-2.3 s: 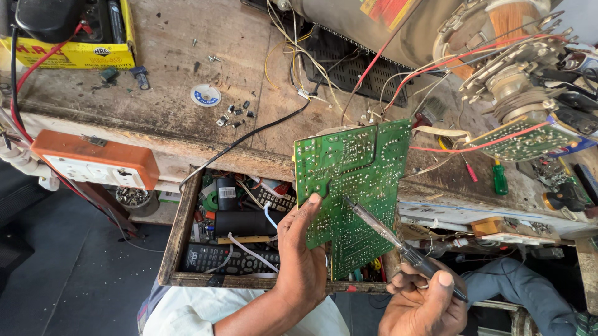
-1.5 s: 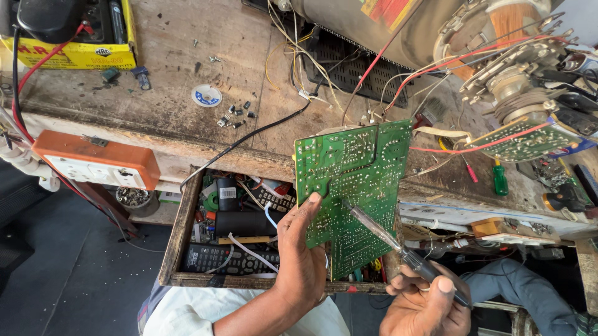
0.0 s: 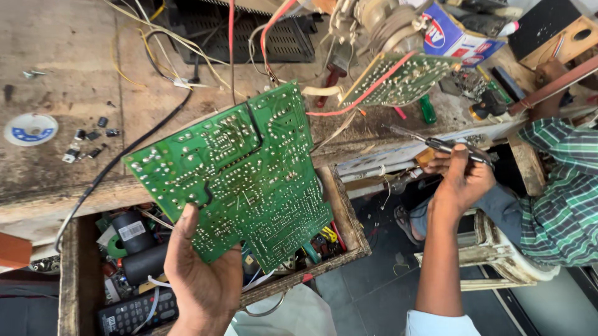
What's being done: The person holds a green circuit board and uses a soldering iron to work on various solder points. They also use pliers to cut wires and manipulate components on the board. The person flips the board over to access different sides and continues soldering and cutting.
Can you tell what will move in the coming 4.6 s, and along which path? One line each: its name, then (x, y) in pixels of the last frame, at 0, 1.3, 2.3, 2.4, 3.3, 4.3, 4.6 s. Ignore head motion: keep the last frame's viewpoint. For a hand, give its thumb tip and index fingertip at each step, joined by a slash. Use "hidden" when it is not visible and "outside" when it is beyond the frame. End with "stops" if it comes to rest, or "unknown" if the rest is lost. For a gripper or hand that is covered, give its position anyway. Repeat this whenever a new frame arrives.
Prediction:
large green circuit board: (238, 177) (237, 171) (239, 182) (243, 184) (247, 204) stops
black-handled soldering iron: (437, 144) (431, 140) (430, 163) (434, 176) (345, 240) (338, 255) (337, 256)
left hand: (183, 213)/(200, 192) (184, 211)/(201, 189) (183, 216)/(200, 199) (188, 217)/(210, 201) (195, 234)/(221, 222) stops
right hand: (462, 149)/(450, 153) (456, 148)/(444, 145) (473, 172)/(462, 170) (469, 194)/(463, 188) (383, 253)/(373, 243) (370, 278)/(379, 253) (369, 279)/(377, 253)

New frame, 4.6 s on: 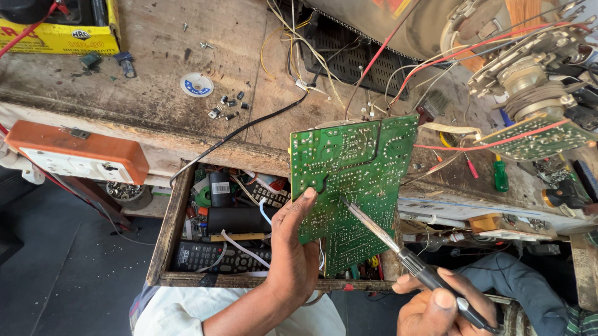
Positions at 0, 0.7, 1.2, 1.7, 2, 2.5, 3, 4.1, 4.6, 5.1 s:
large green circuit board: (353, 188) (353, 190) (352, 190) (352, 189) (352, 188) (352, 187) (350, 186) (366, 185) (366, 184) (349, 180)
black-handled soldering iron: (413, 261) (415, 245) (416, 243) (415, 243) (415, 242) (415, 240) (415, 239) (443, 260) (451, 260) (471, 257)
left hand: (308, 196)/(327, 195) (307, 195)/(328, 195) (306, 193)/(325, 193) (307, 193)/(329, 192) (306, 192)/(328, 190) (307, 193)/(330, 191) (306, 192)/(327, 193) (307, 198)/(321, 178) (308, 194)/(321, 175) (289, 189)/(301, 170)
right hand: (446, 289)/(454, 271) (452, 269)/(443, 251) (456, 266)/(441, 251) (454, 264)/(440, 249) (454, 264)/(443, 249) (455, 263)/(442, 247) (457, 263)/(442, 248) (487, 289)/(472, 278) (495, 288)/(476, 277) (474, 294)/(487, 280)

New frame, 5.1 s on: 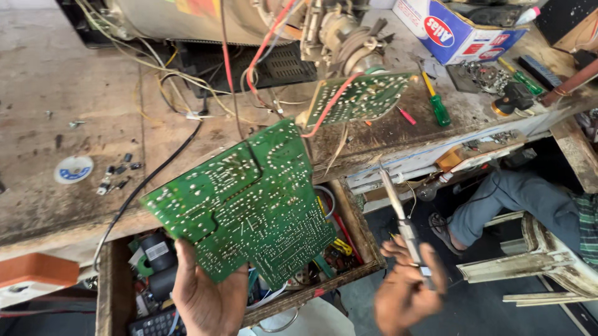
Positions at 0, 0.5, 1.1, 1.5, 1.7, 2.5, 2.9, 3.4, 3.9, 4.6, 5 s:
large green circuit board: (250, 203) (256, 195) (251, 200) (248, 204) (247, 202) (238, 199) (244, 200) (263, 205) (262, 200) (247, 200) (248, 199)
black-handled soldering iron: (406, 227) (398, 215) (393, 193) (433, 178) (424, 177) (449, 163) (437, 168) (429, 180) (437, 183) (443, 167) (441, 191)
left hand: (177, 245)/(195, 215) (182, 235)/(210, 206) (180, 248)/(204, 218) (182, 246)/(204, 213) (181, 243)/(206, 212) (173, 241)/(196, 209) (174, 241)/(201, 209) (177, 241)/(201, 220) (175, 241)/(199, 219) (173, 235)/(196, 210) (175, 229)/(205, 209)
right hand: (417, 266)/(429, 244) (380, 250)/(397, 235) (400, 222)/(405, 206) (464, 191)/(450, 194) (449, 190)/(437, 190) (477, 173)/(474, 172) (476, 178)/(464, 182) (460, 221)/(457, 225) (463, 217)/(455, 217) (476, 172)/(463, 176) (480, 202)/(471, 205)

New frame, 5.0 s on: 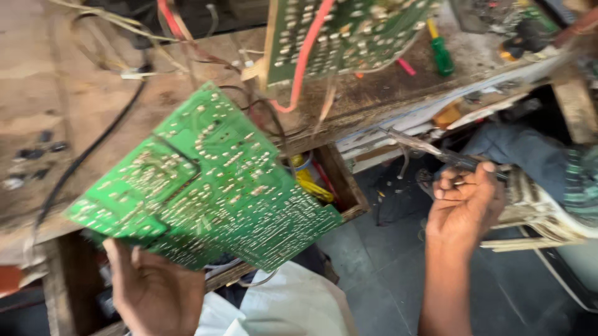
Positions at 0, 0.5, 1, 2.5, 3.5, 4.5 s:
large green circuit board: (207, 185) (225, 199) (214, 203) (186, 198) stops
black-handled soldering iron: (447, 156) (402, 144) (433, 191) (352, 266) (350, 278) (338, 254)
left hand: (105, 239)/(146, 206) (106, 252)/(141, 215) (95, 257)/(114, 262) (371, 298)/(369, 291) (360, 302)/(359, 296) (350, 271)/(343, 275)
right hand: (495, 168)/(481, 171) (440, 188)/(426, 191) (467, 205)/(444, 209) (417, 250)/(404, 237) (352, 179)/(346, 165) (398, 277)/(384, 260)

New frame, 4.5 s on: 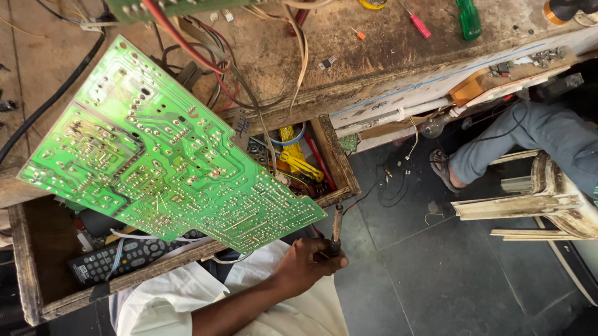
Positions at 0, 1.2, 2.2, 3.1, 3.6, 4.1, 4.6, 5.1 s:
right hand: (397, 277)/(385, 255) (385, 231)/(384, 199) (388, 233)/(378, 192) (388, 231)/(378, 194) (386, 229)/(376, 193) (385, 229)/(378, 194) (387, 228)/(378, 192) (388, 228)/(382, 195)

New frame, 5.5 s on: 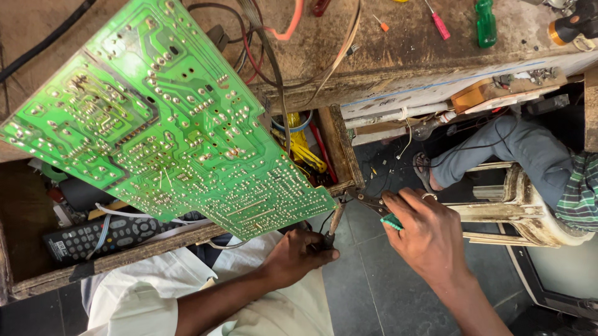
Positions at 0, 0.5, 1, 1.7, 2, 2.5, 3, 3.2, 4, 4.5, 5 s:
large green circuit board: (155, 125) (155, 125) (155, 125) (155, 125) (155, 125) (155, 125) (155, 125) (155, 125) (209, 151) (212, 148) (208, 145)
black-handled soldering iron: (330, 234) (327, 229) (349, 275) (376, 233) (419, 219) (571, 60) hidden hidden hidden (577, 82) (557, 83)
teal-handled cutting pliers: (378, 207) (380, 207) (364, 175) (336, 155) stops
left hand: (336, 256)/(322, 260) (331, 248)/(326, 246) (349, 307)/(350, 297) (388, 291)/(370, 269) (436, 298)/(420, 252) (317, 271)/(318, 240) (77, 192)/(56, 178) (119, 187)/(105, 153) (150, 200)/(137, 147) (158, 203)/(146, 158) (151, 209)/(151, 157)
right hand: (387, 221)/(389, 196) (383, 220)/(380, 195) (364, 191)/(373, 149) (396, 253)/(414, 251) (415, 272)/(429, 243) outside/(583, 68) (510, 40)/(555, 40) (509, 38)/(540, 38) (541, 21)/(542, 33) (584, 55)/(556, 71) (574, 52)/(546, 74)

